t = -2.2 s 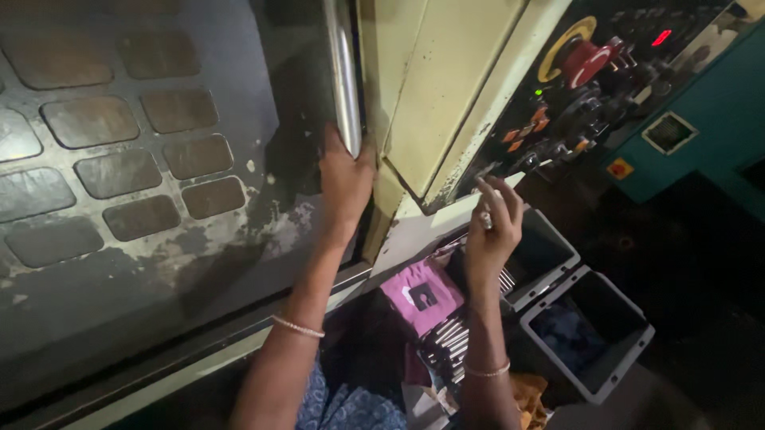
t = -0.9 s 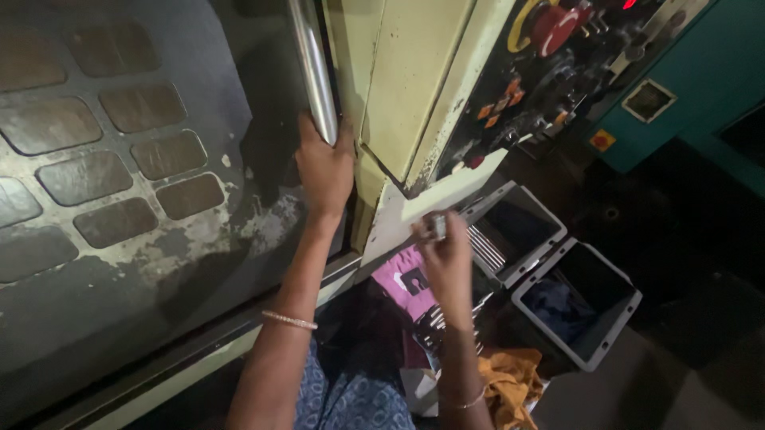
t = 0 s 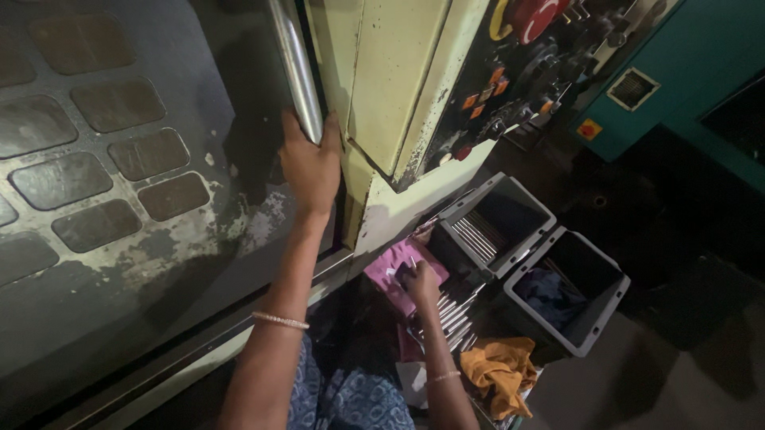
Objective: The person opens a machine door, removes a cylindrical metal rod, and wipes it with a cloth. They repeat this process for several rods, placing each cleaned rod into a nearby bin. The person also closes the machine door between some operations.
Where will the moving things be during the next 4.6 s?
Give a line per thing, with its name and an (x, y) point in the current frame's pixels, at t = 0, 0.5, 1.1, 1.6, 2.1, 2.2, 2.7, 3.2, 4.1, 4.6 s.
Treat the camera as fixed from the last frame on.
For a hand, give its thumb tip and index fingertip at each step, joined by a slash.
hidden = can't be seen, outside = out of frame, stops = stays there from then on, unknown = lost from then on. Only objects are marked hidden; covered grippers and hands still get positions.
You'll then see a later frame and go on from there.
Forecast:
black square slotted gauge: (404, 274) (394, 267) (375, 264) (373, 277) (378, 282) (379, 283) (374, 283) (377, 286) (376, 284) (364, 275)
shiny metal rod: (414, 263) (429, 253) (393, 270) (377, 284) (382, 291) (382, 292) (374, 294) (379, 298) (375, 294) (401, 320)
left hand: (332, 117)/(311, 112) (379, 248)/(363, 231) (359, 248)/(369, 262) (366, 256)/(371, 273) (372, 260)/(377, 280) (371, 261)/(377, 280) (365, 263)/(372, 274) (373, 267)/(377, 285) (366, 266)/(377, 271) (353, 258)/(359, 269)
right hand: (402, 268)/(415, 267) (404, 260)/(405, 255) (400, 279)/(399, 274) (387, 297)/(386, 287) (381, 309)/(383, 300) (374, 307)/(379, 294) (365, 306)/(363, 293) (368, 307)/(364, 306) (382, 304)/(381, 302) (382, 307)/(390, 321)

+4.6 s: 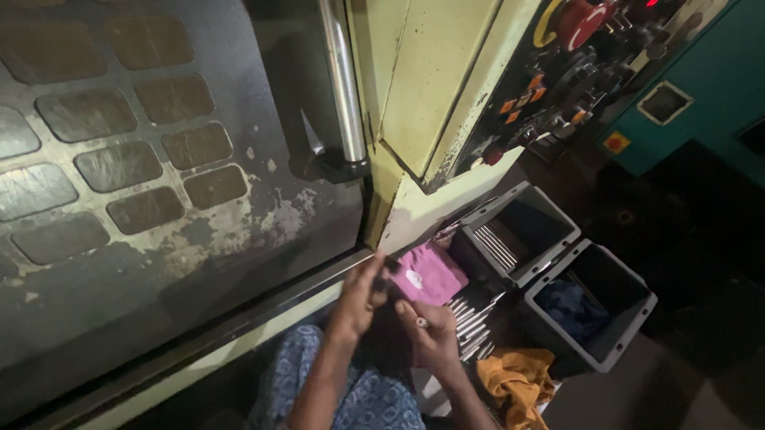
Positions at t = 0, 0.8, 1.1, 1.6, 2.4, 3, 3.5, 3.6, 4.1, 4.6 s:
black square slotted gauge: (387, 275) (391, 278) (396, 275) (426, 276) (415, 279) stops
dark blue cloth: (570, 309) (570, 309) (570, 309) (570, 309) (570, 309) (570, 309) (576, 315) (606, 324) outside (622, 405)
shiny metal rod: (421, 322) (394, 287) (431, 309) (448, 267) (499, 219) (495, 243) hidden hidden hidden hidden
left hand: (377, 257)/(383, 269) (381, 257)/(384, 268) (383, 257)/(387, 271) (374, 286)/(373, 276) (398, 298)/(403, 299) (422, 312)/(426, 314) (461, 328)/(466, 328) (492, 326)/(495, 325) outside/(644, 415) (559, 368)/(568, 352)
right hand: (403, 308)/(410, 323) (398, 300)/(395, 288) (403, 298)/(410, 302) (436, 268)/(434, 274) (499, 225)/(496, 215) (491, 238)/(492, 237) (604, 302)/(596, 307) (654, 319)/(641, 324) outside outside

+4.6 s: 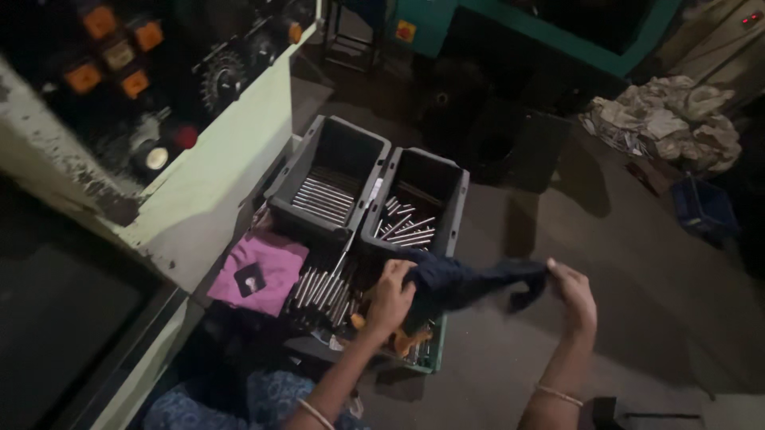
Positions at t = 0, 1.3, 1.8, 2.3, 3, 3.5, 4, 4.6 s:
dark blue cloth: (469, 283) (430, 247) (421, 262) (400, 305) (422, 333) (401, 328) (397, 365) (317, 356)
shiny metal rod: hidden (424, 221) (433, 203) (379, 257) (430, 311) (431, 279) (406, 323) (334, 282)
left hand: (413, 284)/(415, 266) (403, 299)/(398, 286) (403, 305)/(409, 290) (397, 299)/(390, 282) (384, 341)/(395, 319) (400, 338)/(399, 321) (372, 343)/(376, 336) (294, 348)/(305, 339)
right hand: (548, 265)/(545, 272) (387, 200)/(382, 191) (435, 230)/(424, 233) (410, 317)/(406, 297) (472, 282)/(460, 278) (421, 305)/(415, 291) (450, 325)/(442, 321) (336, 303)/(331, 305)

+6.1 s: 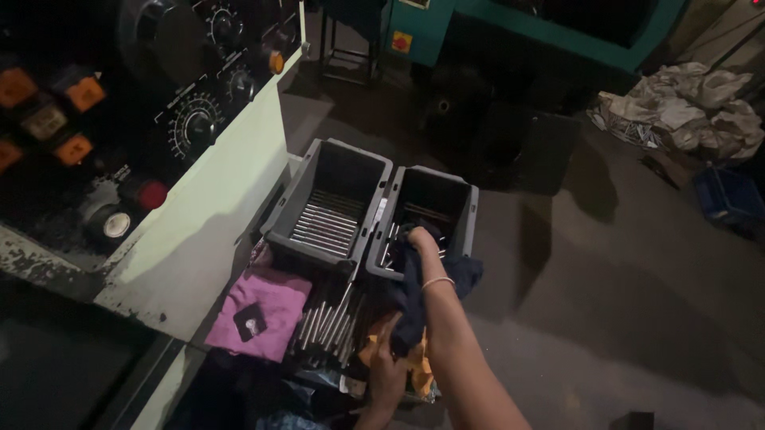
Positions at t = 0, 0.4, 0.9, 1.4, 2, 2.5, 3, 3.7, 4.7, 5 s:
dark blue cloth: (418, 290) (421, 301) (409, 343) (423, 376) (427, 365) (412, 417) (336, 395) (451, 365) (412, 289) (403, 297)
shiny metal rod: hidden hidden (413, 298) (431, 340) (458, 315) (426, 376) (358, 305) hidden hidden hidden
left hand: (420, 341)/(398, 313) (407, 361)/(401, 329) (390, 344)/(396, 328) (378, 338)/(385, 332) (422, 402)/(424, 381) (386, 398)/(377, 366) (307, 388)/(313, 379) (402, 389)/(396, 362) (383, 319)/(372, 301) (359, 313)/(366, 330)
right hand: (394, 230)/(404, 230) (438, 241)/(427, 235) (431, 349)/(424, 331) (478, 351)/(470, 350) (454, 337)/(446, 334) (456, 380)/(451, 386) (359, 326)/(357, 324) (493, 268)/(495, 270) (414, 209)/(422, 222) (450, 248)/(434, 254)

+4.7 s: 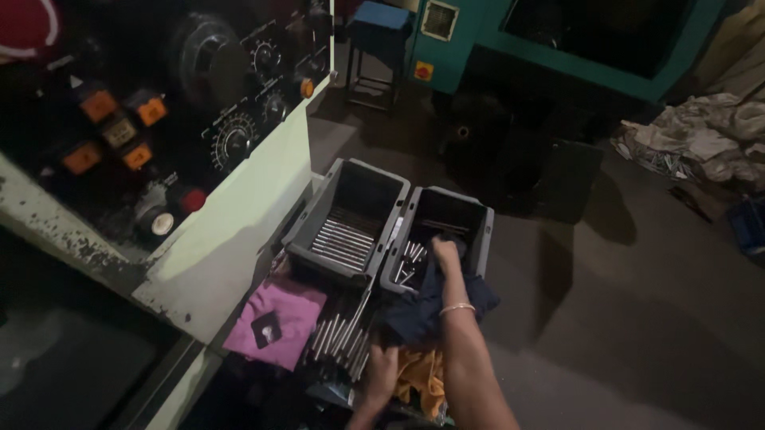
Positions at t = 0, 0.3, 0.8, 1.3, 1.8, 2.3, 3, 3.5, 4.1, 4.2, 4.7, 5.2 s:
dark blue cloth: (426, 305) (416, 312) (409, 345) (425, 391) (413, 403) outside (433, 391) (427, 320) (430, 329) (426, 333) (430, 348) (417, 354)
shiny metal rod: hidden (447, 240) (441, 276) (433, 318) (425, 367) (364, 355) hidden hidden hidden hidden hidden hidden
shiny metal rod: hidden hidden hidden hidden hidden hidden hidden hidden hidden (450, 264) (439, 240) (437, 325)
left hand: (396, 332)/(386, 314) (373, 326)/(379, 344) (382, 322)/(386, 319) (414, 391)/(415, 354) (383, 390)/(367, 365) (310, 389)/(318, 382) (381, 399)/(390, 387) (404, 336)/(407, 327) (415, 358)/(404, 341) (413, 357)/(399, 343) (421, 375)/(420, 353) (391, 365)/(387, 355)
right hand: (430, 226)/(438, 240) (465, 266)/(448, 271) (405, 394)/(416, 374) (452, 341)/(463, 322) (460, 323)/(450, 335) (384, 384)/(385, 376) (509, 312)/(509, 299) (425, 257)/(430, 257) (418, 265)/(425, 256) (419, 265)/(424, 258) (427, 244)/(436, 239) (458, 327)/(449, 319)

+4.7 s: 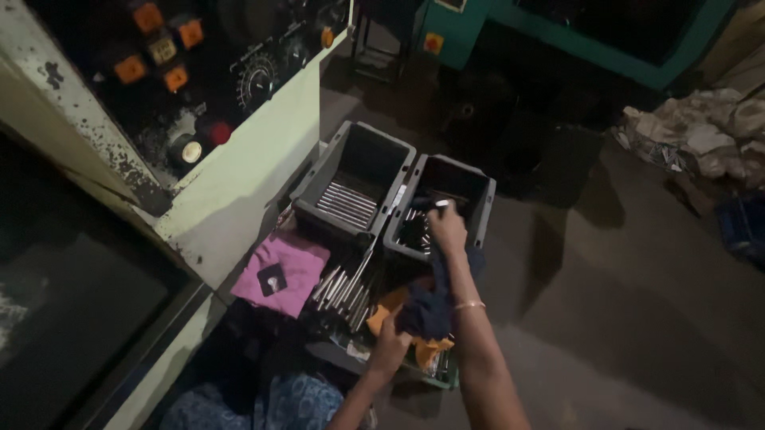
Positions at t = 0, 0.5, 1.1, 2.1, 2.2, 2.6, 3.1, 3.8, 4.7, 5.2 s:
dark blue cloth: (428, 302) (417, 303) (432, 323) (317, 369) (308, 367) (331, 356) (439, 300) (423, 289) (414, 302) (405, 298)
shiny metal rod: (442, 204) (438, 278) hidden (357, 322) (365, 286) hidden hidden hidden hidden hidden
left hand: (419, 323)/(419, 306) (393, 311)/(389, 304) (425, 366)/(413, 330) (307, 355)/(296, 354) (304, 354)/(294, 354) (307, 349)/(324, 339) (408, 353)/(401, 327) (407, 326)/(404, 307) (394, 330)/(369, 302) (397, 307)/(394, 301)
right hand: (431, 207)/(440, 203) (458, 279)/(449, 273) (452, 284)/(442, 287) (381, 342)/(362, 348) (378, 319)/(373, 316) (381, 301)/(382, 309) (464, 207)/(474, 220) (421, 221)/(420, 215) (433, 242)/(438, 236) (403, 317)/(412, 296)

